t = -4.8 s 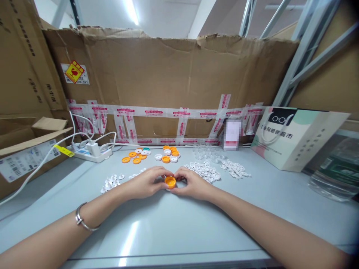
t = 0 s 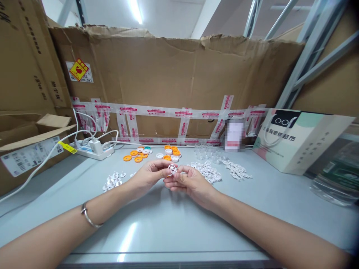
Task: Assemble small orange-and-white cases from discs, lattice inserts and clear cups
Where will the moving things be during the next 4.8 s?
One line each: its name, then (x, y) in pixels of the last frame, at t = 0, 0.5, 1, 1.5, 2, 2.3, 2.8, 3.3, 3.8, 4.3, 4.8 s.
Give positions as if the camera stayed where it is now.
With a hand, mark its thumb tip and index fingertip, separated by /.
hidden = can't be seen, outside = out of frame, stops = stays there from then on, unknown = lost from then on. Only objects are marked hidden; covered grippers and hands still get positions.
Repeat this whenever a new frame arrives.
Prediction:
white lattice insert with stem: (173, 170) (163, 161) (164, 163) (164, 163) (164, 163) (165, 163) (165, 163) (165, 164) (165, 167) (168, 169) (169, 168)
white lattice cover: hidden hidden hidden hidden (211, 165) (208, 166) (196, 164) (187, 163) (170, 165) stops
left hand: (172, 171)/(175, 167) (162, 158)/(165, 157) (164, 161)/(167, 160) (165, 162)/(167, 161) (164, 161)/(167, 160) (165, 162)/(167, 161) (165, 163)/(167, 161) (165, 165)/(167, 163) (166, 166)/(170, 164) (167, 167)/(171, 166) (168, 167)/(172, 170)
right hand: (173, 174)/(174, 177) (218, 166)/(227, 168) (217, 175)/(221, 177) (212, 166)/(214, 167) (209, 166)/(214, 163) (208, 168)/(212, 166) (197, 164)/(195, 163) (187, 165)/(186, 160) (171, 168)/(168, 161) stops

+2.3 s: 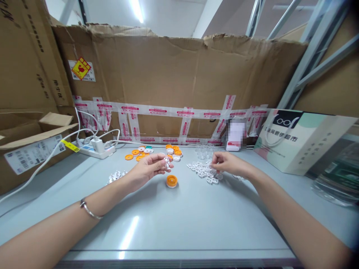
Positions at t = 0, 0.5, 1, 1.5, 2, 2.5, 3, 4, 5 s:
white lattice insert with stem: (167, 162) (167, 162) (167, 163) (168, 166) (171, 169) (172, 167) (173, 166) (172, 165) (166, 158)
white lattice cover: (210, 165) (198, 164) (190, 162) (173, 164) (172, 166) (173, 164) (174, 163) (172, 163) (166, 157)
left hand: (167, 161)/(170, 161) (168, 162)/(170, 160) (168, 164)/(170, 162) (169, 165)/(173, 163) (170, 166)/(174, 166) (170, 166)/(175, 169) (172, 167)/(173, 168) (175, 170)/(177, 165) (170, 163)/(168, 158)
right hand: (210, 168)/(214, 166) (199, 164)/(197, 162) (189, 164)/(189, 159) (175, 167)/(171, 160) (175, 167)/(169, 162) (173, 167)/(170, 161) (173, 167)/(175, 164) (171, 166)/(175, 166) (221, 178)/(224, 176)

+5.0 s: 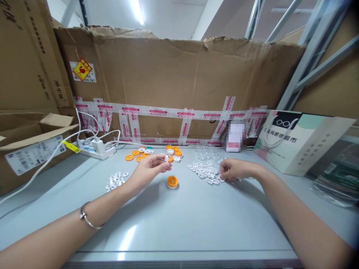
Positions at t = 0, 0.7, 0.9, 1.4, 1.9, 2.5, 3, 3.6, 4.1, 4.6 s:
white lattice insert with stem: (167, 159) (176, 171) (176, 172) (175, 169) (175, 170) (175, 170) (175, 167) (176, 167) (178, 168) (177, 171)
white lattice cover: (221, 179) (177, 170) (177, 171) (175, 169) (175, 169) (176, 167) (176, 165) (176, 165) (178, 166) (177, 170)
left hand: (171, 164)/(169, 159) (174, 175)/(181, 169) (173, 175)/(181, 169) (172, 173)/(179, 167) (172, 173)/(180, 168) (176, 170)/(180, 177) (175, 169)/(176, 171) (168, 172)/(170, 171) (173, 181)/(175, 176) (172, 181)/(175, 180)
right hand: (221, 179)/(224, 177) (175, 170)/(172, 170) (177, 169)/(171, 168) (179, 169)/(173, 167) (178, 173)/(173, 168) (175, 167)/(173, 164) (175, 165)/(174, 164) (174, 166)/(175, 163) (177, 169)/(175, 166) (176, 172)/(174, 170)

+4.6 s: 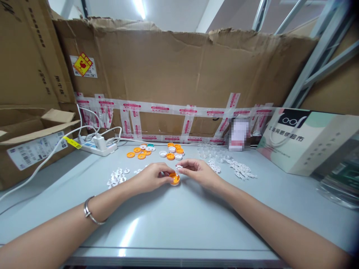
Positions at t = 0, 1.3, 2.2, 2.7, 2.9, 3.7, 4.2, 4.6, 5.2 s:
orange-and-white round case lid: (175, 179) (174, 179) (175, 181) (174, 180) (173, 178) (176, 169) stops
white lattice insert with stem: (179, 169) (177, 171) (174, 176) (175, 175) (172, 173) (171, 164) stops
white lattice cover: (179, 167) (177, 170) (174, 174) (175, 174) (172, 171) (171, 163) stops
left hand: (174, 179)/(177, 177) (176, 186)/(175, 178) (177, 185)/(176, 181) (175, 184)/(172, 183) (176, 182)/(170, 182) (176, 173)/(175, 173) (176, 173)/(178, 171) (178, 172)/(178, 168) (177, 171)/(177, 171)
right hand: (179, 170)/(176, 168) (176, 172)/(174, 169) (175, 177)/(170, 176) (177, 177)/(174, 163) (177, 188)/(177, 171) (177, 176)/(177, 170) (178, 176)/(182, 168) (180, 173)/(184, 167) (179, 173)/(180, 167)

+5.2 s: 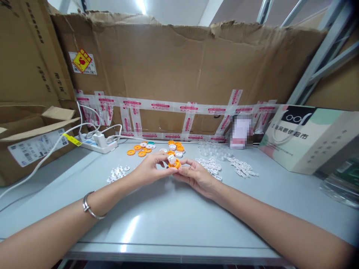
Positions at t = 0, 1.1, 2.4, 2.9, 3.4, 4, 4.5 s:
white lattice insert with stem: (172, 160) (169, 159) (171, 163) (170, 165) (169, 166) (167, 172) (166, 178)
white lattice cover: (172, 159) (168, 158) (170, 162) (169, 165) (169, 166) (166, 173) (164, 179)
left hand: (177, 169)/(176, 169) (175, 167)/(176, 160) (176, 168)/(178, 159) (177, 170)/(175, 163) (175, 173)/(178, 167) (172, 170)/(172, 170) (175, 176)/(173, 164)
right hand: (179, 170)/(180, 164) (180, 163)/(175, 161) (181, 161)/(178, 162) (180, 164)/(178, 164) (178, 165)/(173, 165) (178, 165)/(176, 167) (181, 163)/(178, 164)

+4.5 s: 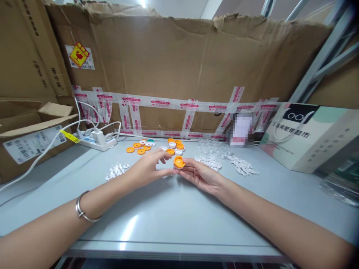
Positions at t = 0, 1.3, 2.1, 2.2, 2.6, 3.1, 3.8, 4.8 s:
orange-and-white round case lid: (179, 162) (185, 160) (185, 166) (183, 166) (180, 160) (173, 173) (179, 168) (181, 180)
white lattice insert with stem: (166, 176) (166, 176) (166, 176) (166, 176) (166, 176) (166, 176) (166, 174) (177, 166)
white lattice cover: (165, 176) (165, 176) (165, 176) (165, 176) (165, 176) (165, 176) (163, 173) (172, 162)
left hand: (175, 174)/(174, 162) (182, 170)/(185, 167) (180, 168)/(184, 174) (180, 167)/(182, 174) (172, 157)/(177, 158) (161, 177)/(162, 179) (171, 175)/(168, 171) (176, 170)/(188, 158)
right hand: (182, 161)/(178, 161) (192, 166)/(193, 156) (191, 171)/(186, 172) (189, 172)/(186, 172) (184, 168)/(182, 158) (180, 178)/(177, 177) (189, 176)/(179, 170) (192, 185)/(182, 180)

